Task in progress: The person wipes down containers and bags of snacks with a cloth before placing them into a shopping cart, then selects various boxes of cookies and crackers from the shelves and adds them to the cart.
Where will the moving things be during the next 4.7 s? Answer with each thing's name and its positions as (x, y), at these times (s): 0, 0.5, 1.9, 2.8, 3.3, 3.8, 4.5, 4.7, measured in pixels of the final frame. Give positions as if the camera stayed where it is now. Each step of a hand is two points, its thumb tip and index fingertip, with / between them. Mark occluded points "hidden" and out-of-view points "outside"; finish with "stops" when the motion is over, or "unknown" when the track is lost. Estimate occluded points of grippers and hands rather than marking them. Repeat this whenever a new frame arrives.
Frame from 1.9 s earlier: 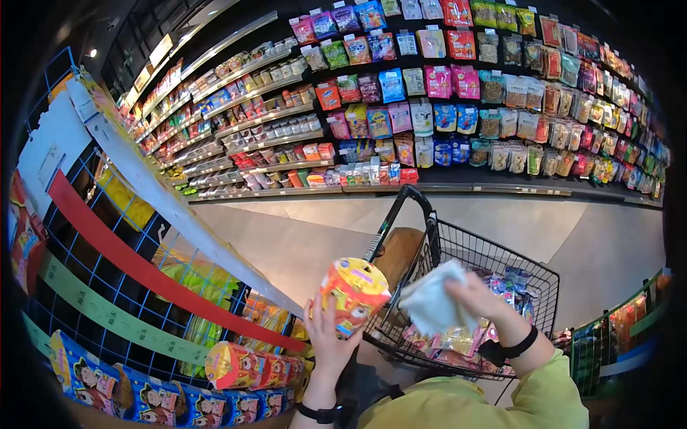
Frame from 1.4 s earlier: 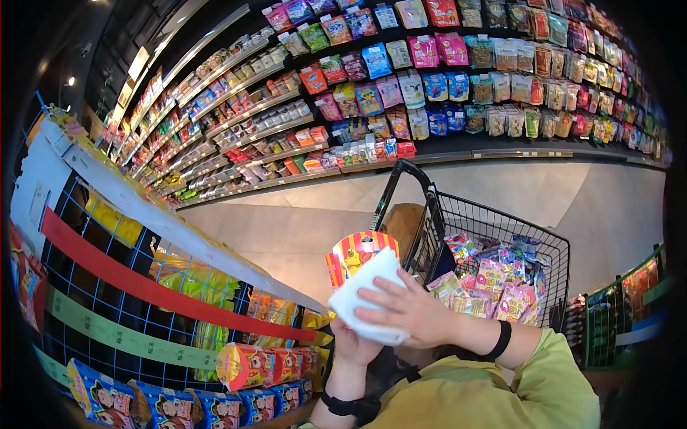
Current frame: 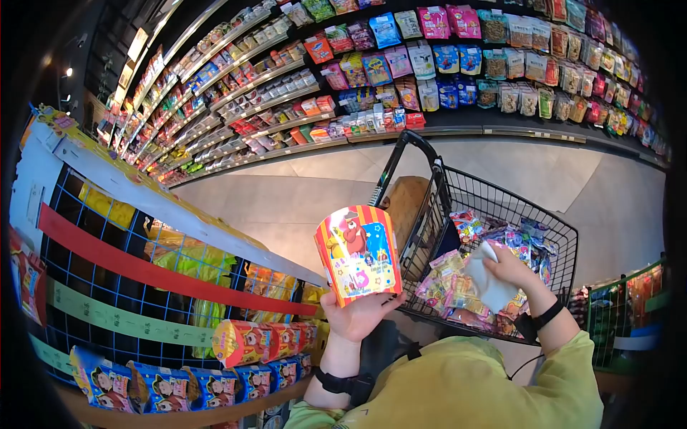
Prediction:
white cleaning cloth: (488, 277) (510, 266) stops
red and yellow bear snack pack: (359, 255) (374, 255) (208, 326) (187, 352) (189, 340) stops
left hand: (330, 293)/(377, 260) (382, 298)/(362, 252) (162, 358)/(141, 355) (155, 343)/(149, 330) (164, 342)/(145, 331) (169, 349)/(139, 340) (168, 353)/(148, 346) (172, 355)/(150, 354)
right hand: (486, 261)/(485, 251) (444, 283)/(438, 245) (240, 330)/(225, 294) (209, 350)/(191, 329) (211, 339)/(190, 319) (207, 330)/(189, 307) (207, 335)/(193, 315) (205, 332)/(194, 312)

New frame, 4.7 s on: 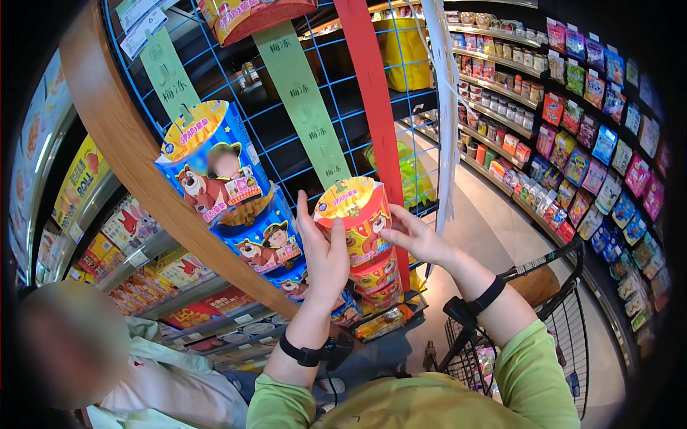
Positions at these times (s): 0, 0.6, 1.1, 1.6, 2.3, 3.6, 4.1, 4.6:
red and yellow bear snack pack: (383, 293) (383, 293) (383, 293) (383, 293) (383, 293) (381, 294) (403, 307) (404, 315)
left hand: (335, 220)/(304, 195) (342, 246)/(326, 232) (351, 269)/(323, 251) (364, 286)/(329, 262) (357, 309)/(349, 298) (376, 317)/(358, 304) (392, 319)/(388, 302) (386, 320)/(384, 302)
right hand: (382, 232)/(378, 206) (383, 237)/(381, 210) (389, 244)/(390, 212) (390, 256)/(391, 224) (406, 279)/(403, 268) (379, 308)/(388, 283) (400, 321)/(396, 301) (404, 332)/(398, 311)

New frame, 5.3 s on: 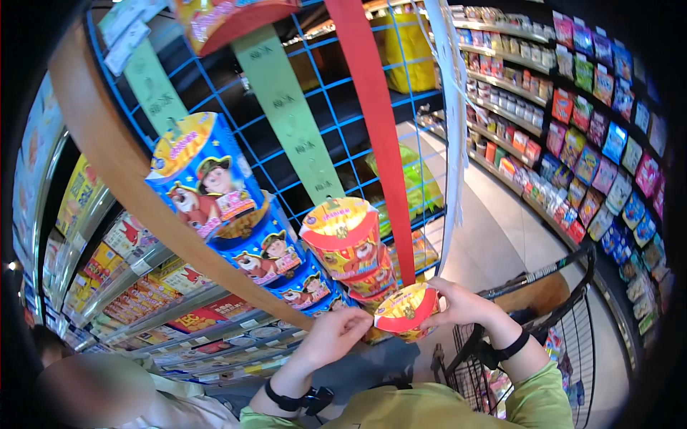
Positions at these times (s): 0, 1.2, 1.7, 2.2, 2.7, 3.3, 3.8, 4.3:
white cleaning cloth: hidden hidden hidden hidden hidden (540, 403) (573, 409) (589, 399)
red and yellow bear snack pack: (407, 311) (341, 166) (318, 176) (609, 317) stops
left hand: (368, 323)/(368, 318) (287, 115)/(290, 104) (296, 169)/(262, 130) (344, 293)/(306, 260) (463, 319)/(474, 305) (530, 354)/(536, 344) (531, 383)/(537, 377) (539, 382)/(543, 374)
right hand: (423, 328)/(419, 288) (350, 138)/(354, 124) (340, 171)/(343, 148) (397, 221)/(403, 178) (567, 350)/(566, 344) (527, 412)/(543, 401) (578, 412)/(580, 407) (598, 398)/(597, 394)

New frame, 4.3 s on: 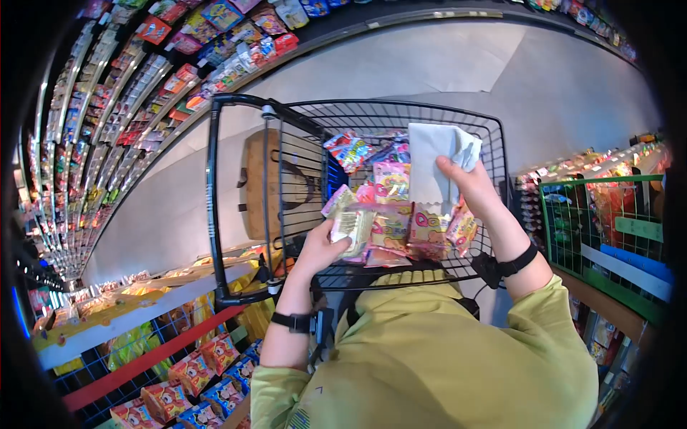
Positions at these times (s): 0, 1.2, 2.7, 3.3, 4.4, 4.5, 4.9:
white cleaning cloth: (438, 161) (202, 339) (209, 298) (210, 343) (188, 287) (200, 260) (349, 192)
pink and yellow QQ candy bag: (351, 228) (163, 326) (183, 335) (158, 325) (200, 334) (192, 339) (193, 328)
left hand: (348, 243)/(346, 226) (175, 338)/(177, 314) (182, 335)/(178, 317) (170, 355)/(180, 311) (184, 349)/(208, 305) (190, 355)/(207, 310) (196, 330)/(200, 310)
right hand: (440, 161)/(438, 149) (226, 354)/(188, 362) (199, 330)/(195, 309) (235, 352)/(194, 369) (193, 305)/(171, 293) (189, 276)/(178, 260) (353, 206)/(341, 193)

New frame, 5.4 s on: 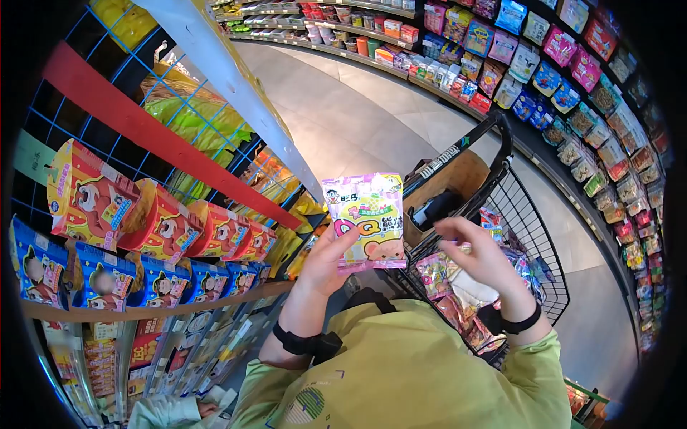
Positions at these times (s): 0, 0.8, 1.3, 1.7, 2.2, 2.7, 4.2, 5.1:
white cleaning cloth: (472, 287) (472, 287) (472, 287) (472, 287) (472, 287) (472, 287) (481, 304) (455, 312)
pink and yellow QQ candy bag: (365, 222) (501, 223) (556, 238) (611, 243) (570, 255) (504, 256) (535, 235) (535, 235)
pink and yellow QQ candy bag: hidden hidden hidden (506, 274) (506, 274) (506, 274) (501, 276) (517, 248)
left hand: (355, 228)/(364, 210) (385, 254)/(381, 222) (434, 261)/(436, 220) (466, 266)/(473, 228) (481, 255)/(482, 241) (445, 264)/(444, 260) (463, 295)/(473, 280) (517, 263)/(515, 261)
right hand: (439, 250)/(441, 227) (453, 218)/(414, 213) (495, 224)/(462, 216) unknown

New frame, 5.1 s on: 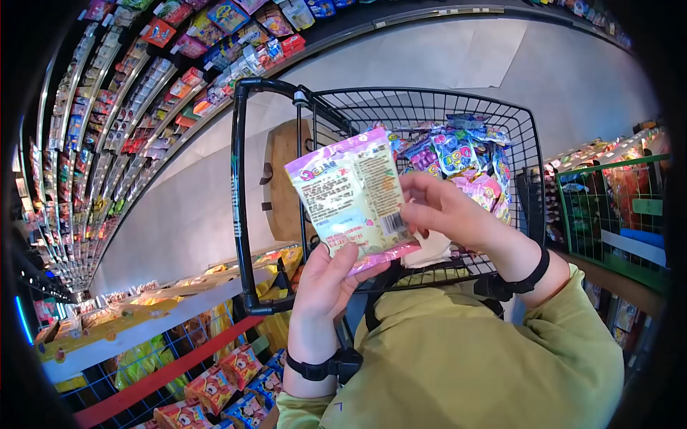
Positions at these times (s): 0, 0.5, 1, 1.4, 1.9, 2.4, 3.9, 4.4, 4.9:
pink and yellow QQ candy bag: (352, 202) (364, 218) (377, 210) (369, 160) (372, 143) stops
pink and yellow QQ candy bag: (384, 197) (384, 197) (384, 197) (384, 197) (378, 193) (364, 185) (255, 270) (303, 240) (358, 164)
left hand: (344, 244)/(361, 220) (331, 258)/(365, 234) (366, 226)/(370, 224) (368, 180)/(363, 175) (374, 211)/(372, 210) (366, 222)/(364, 218) (278, 269)/(303, 261) (314, 252)/(322, 240) (362, 188)/(354, 179)
right hand: (400, 207)/(394, 195) (403, 236)/(385, 213) (390, 213)/(393, 219) (381, 167)/(380, 164) (394, 200)/(399, 195) (385, 199)/(389, 189) (323, 248)/(314, 231) (342, 231)/(339, 226) (381, 167)/(377, 168)

